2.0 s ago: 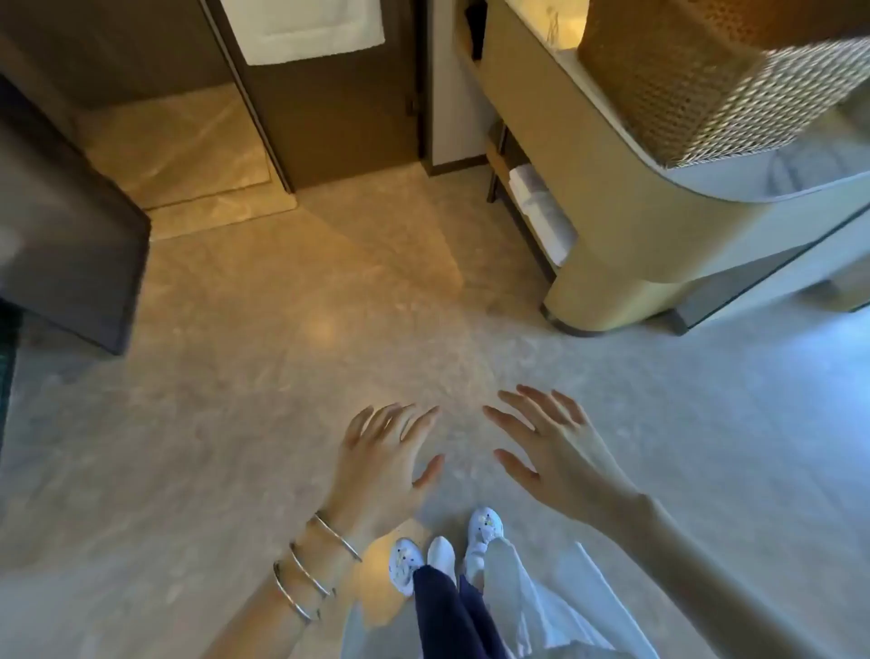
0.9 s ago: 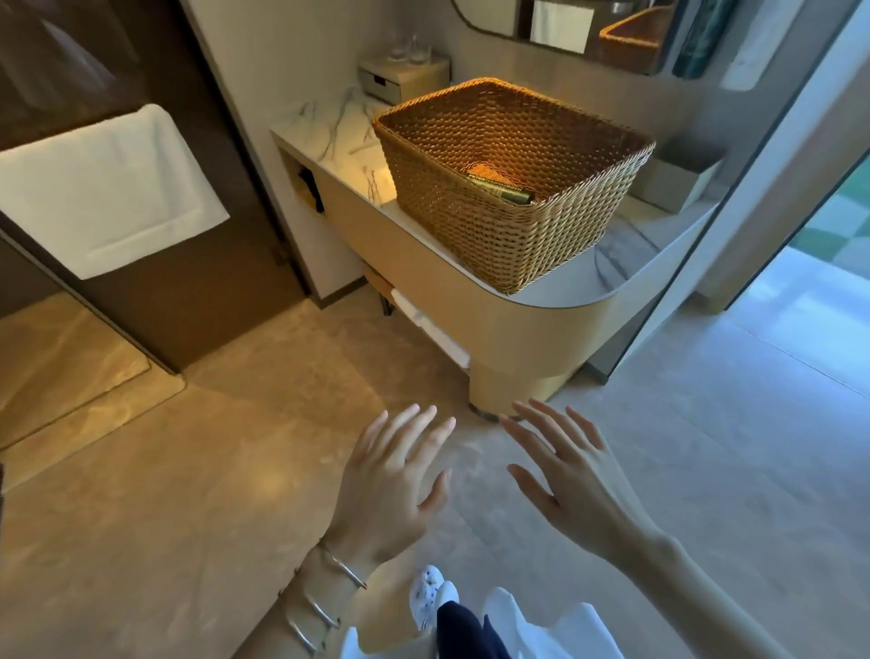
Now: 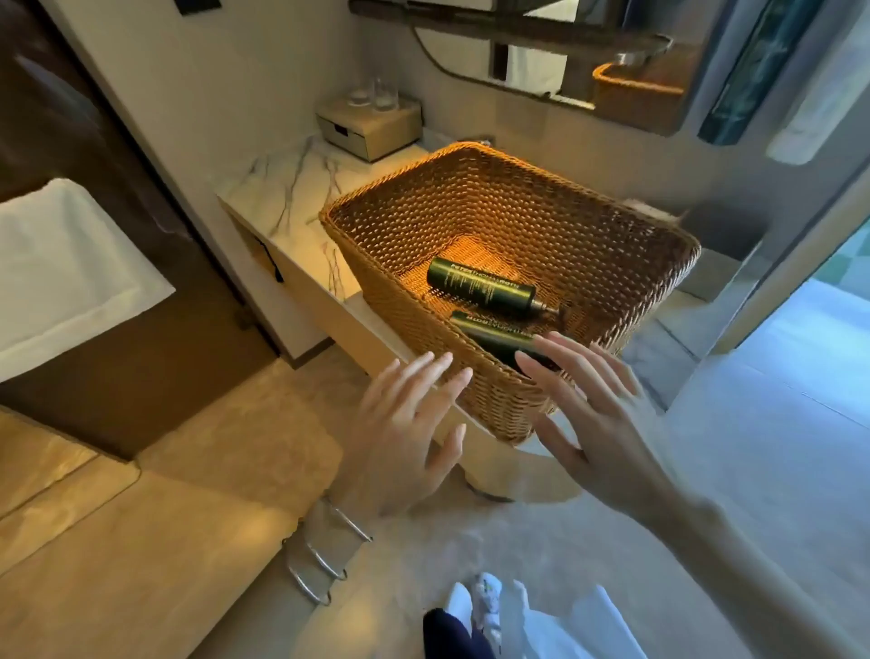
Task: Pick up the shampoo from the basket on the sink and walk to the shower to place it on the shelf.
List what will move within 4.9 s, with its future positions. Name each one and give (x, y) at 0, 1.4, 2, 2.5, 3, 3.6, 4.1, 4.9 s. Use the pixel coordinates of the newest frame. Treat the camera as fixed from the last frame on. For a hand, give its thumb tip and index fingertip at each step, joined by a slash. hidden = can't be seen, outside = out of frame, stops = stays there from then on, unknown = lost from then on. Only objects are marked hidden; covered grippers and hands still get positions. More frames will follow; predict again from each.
green shampoo pump bottle: (500, 340) (494, 322) (489, 304) (492, 324) (495, 242) (489, 247) (354, 247) outside
left hand: (462, 416)/(467, 368) (417, 282)/(431, 281) (417, 280)/(433, 282) (412, 271)/(431, 276) (413, 265)/(428, 276) (406, 280)/(418, 280) (276, 339)/(273, 302) outside
right hand: (532, 403)/(522, 353) (481, 317)/(480, 290) (475, 319)/(495, 292) (487, 342)/(482, 303) (476, 256)/(495, 216) (468, 259)/(482, 213) (335, 276)/(344, 184) outside

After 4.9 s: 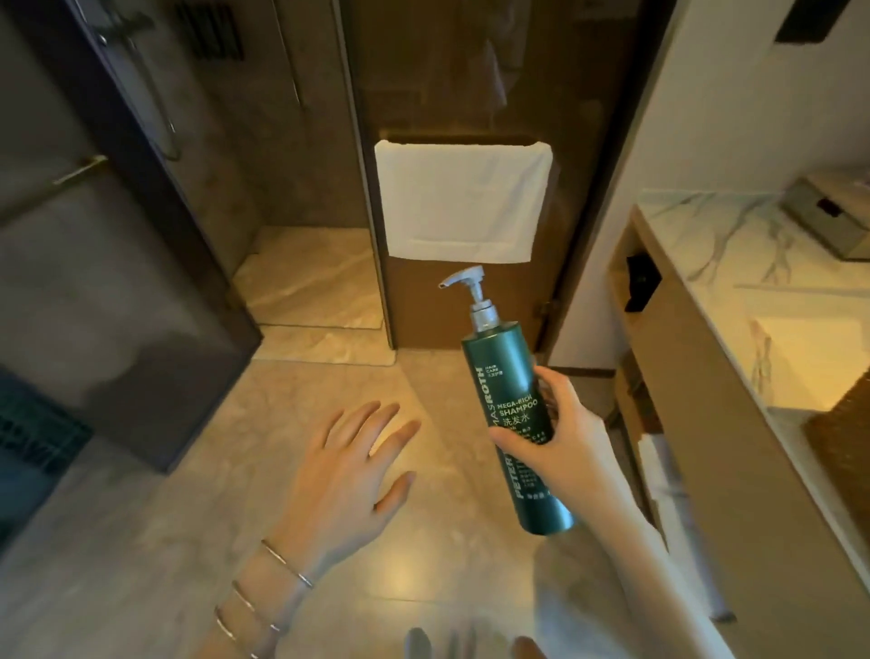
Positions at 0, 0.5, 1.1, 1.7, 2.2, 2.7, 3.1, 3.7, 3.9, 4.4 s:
green shampoo pump bottle: (515, 419) (388, 344) (315, 217) (220, 141) (231, 113) (225, 67) (202, 39) (163, 18) (143, 7) outside
left hand: (416, 465)/(412, 432) (334, 397)/(333, 383) (278, 291)/(275, 282) (203, 188)/(205, 183) (211, 152)/(211, 146) (206, 104)/(205, 100) (187, 67)/(184, 63) (157, 48)/(145, 46) (141, 39)/(125, 35) (87, 19)/(67, 15)
right hand: (488, 432)/(525, 365) (373, 359)/(392, 311) (304, 233)/(315, 203) (213, 154)/(225, 132) (224, 122)/(235, 108) (220, 77)/(227, 61) (200, 49)/(205, 33) (162, 28)/(158, 15) (144, 19)/(135, 4) outside

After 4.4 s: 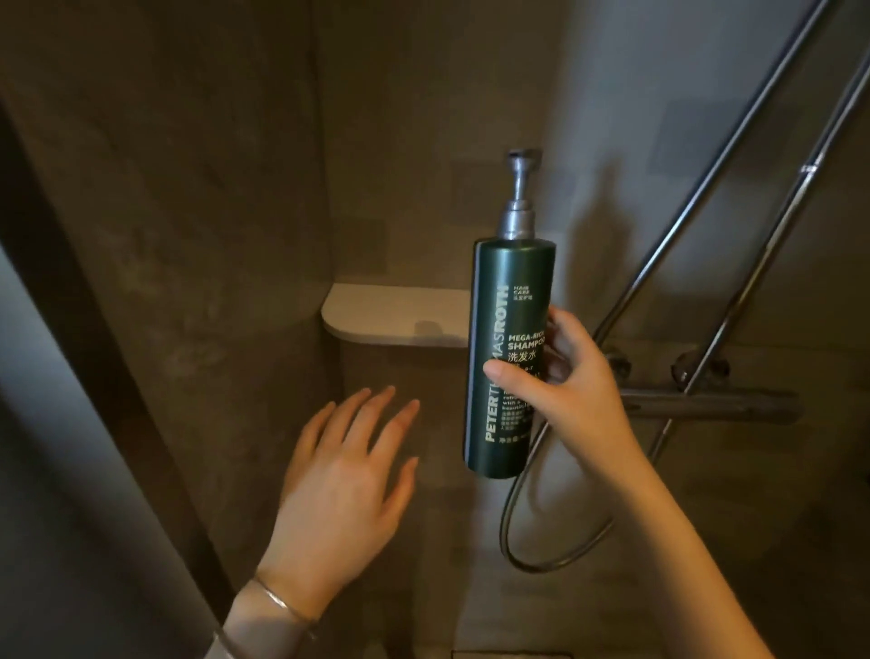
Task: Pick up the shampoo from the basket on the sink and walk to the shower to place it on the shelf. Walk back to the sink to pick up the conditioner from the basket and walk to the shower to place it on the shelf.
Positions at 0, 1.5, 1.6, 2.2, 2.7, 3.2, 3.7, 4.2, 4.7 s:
green shampoo pump bottle: (507, 349) (365, 211) (363, 209) (362, 211) (362, 211) hidden hidden hidden hidden
left hand: (410, 461)/(409, 409) (389, 385)/(390, 333) (390, 386)/(392, 331) (399, 391)/(393, 337) (453, 505)/(445, 443) outside outside unknown
right hand: (486, 373)/(513, 302) (352, 257)/(373, 220) (349, 254)/(374, 220) (415, 275)/(418, 256) (527, 461)/(522, 398) outside outside unknown

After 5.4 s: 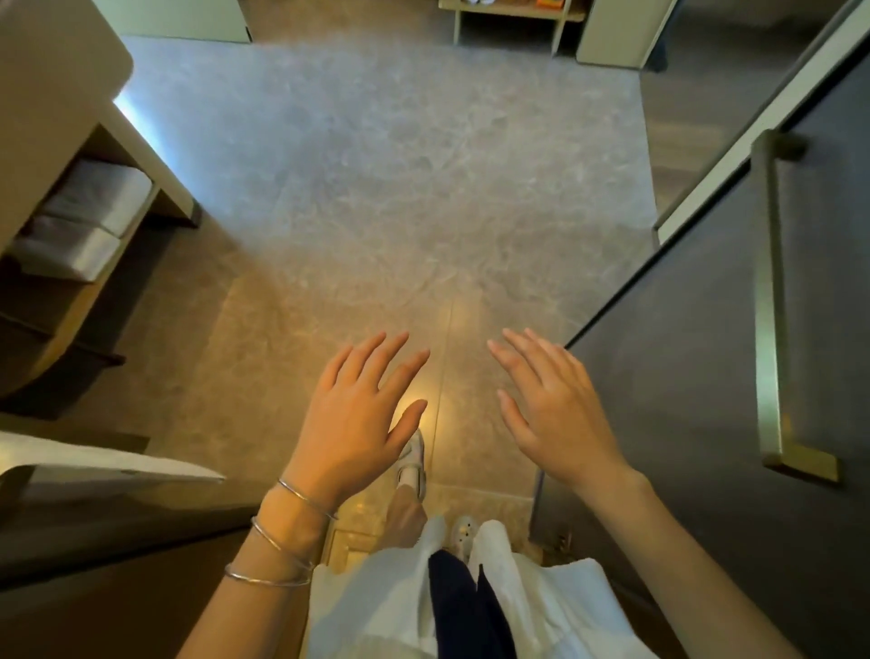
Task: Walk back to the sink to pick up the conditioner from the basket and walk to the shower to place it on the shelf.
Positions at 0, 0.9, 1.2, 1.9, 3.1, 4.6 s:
left hand: (424, 397)/(424, 353) (351, 151)/(354, 137) (379, 107)/(380, 97) (405, 5)/(408, 8) outside outside
right hand: (501, 390)/(493, 342) (410, 150)/(408, 128) (424, 105)/(421, 95) (438, 15)/(435, 7) outside outside

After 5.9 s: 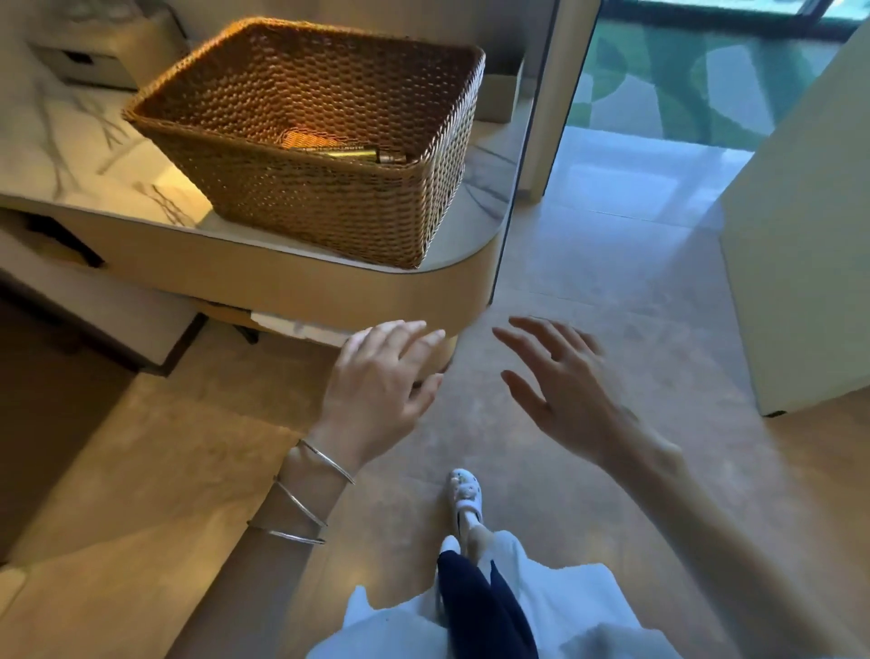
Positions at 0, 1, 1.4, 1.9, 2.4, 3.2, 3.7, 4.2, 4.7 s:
green conditioner pump bottle: (343, 154) (343, 154) (319, 159) (328, 171) (331, 196) (328, 190) (294, 173) (309, 167) (314, 105)
left hand: (436, 374)/(432, 341) (285, 119)/(289, 129) (256, 127)/(268, 137) (246, 122)/(260, 135) (242, 117)/(260, 134) (241, 118)/(261, 135) (239, 120)/(259, 137) stops
right hand: (507, 367)/(502, 332) (340, 106)/(336, 82) (341, 162)/(333, 138) (357, 172)/(339, 152) (350, 165)/(314, 164) (315, 166)/(344, 160) (267, 193)/(302, 171) (300, 189)/(318, 152) (309, 123)/(323, 93)

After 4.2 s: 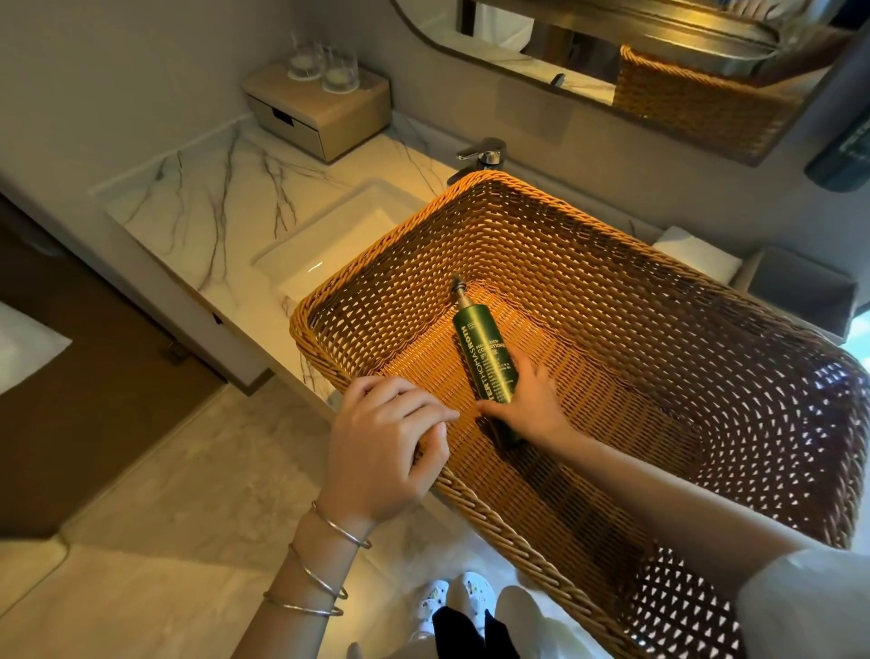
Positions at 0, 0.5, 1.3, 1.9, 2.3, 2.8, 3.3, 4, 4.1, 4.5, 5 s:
green conditioner pump bottle: (489, 368) (537, 335) outside outside outside hidden outside outside outside outside outside
left hand: (445, 415)/(460, 417) (444, 422)/(452, 420) (431, 653)/(439, 558) outside outside unknown
right hand: (470, 407)/(506, 348) (527, 372)/(557, 318) outside outside outside unknown

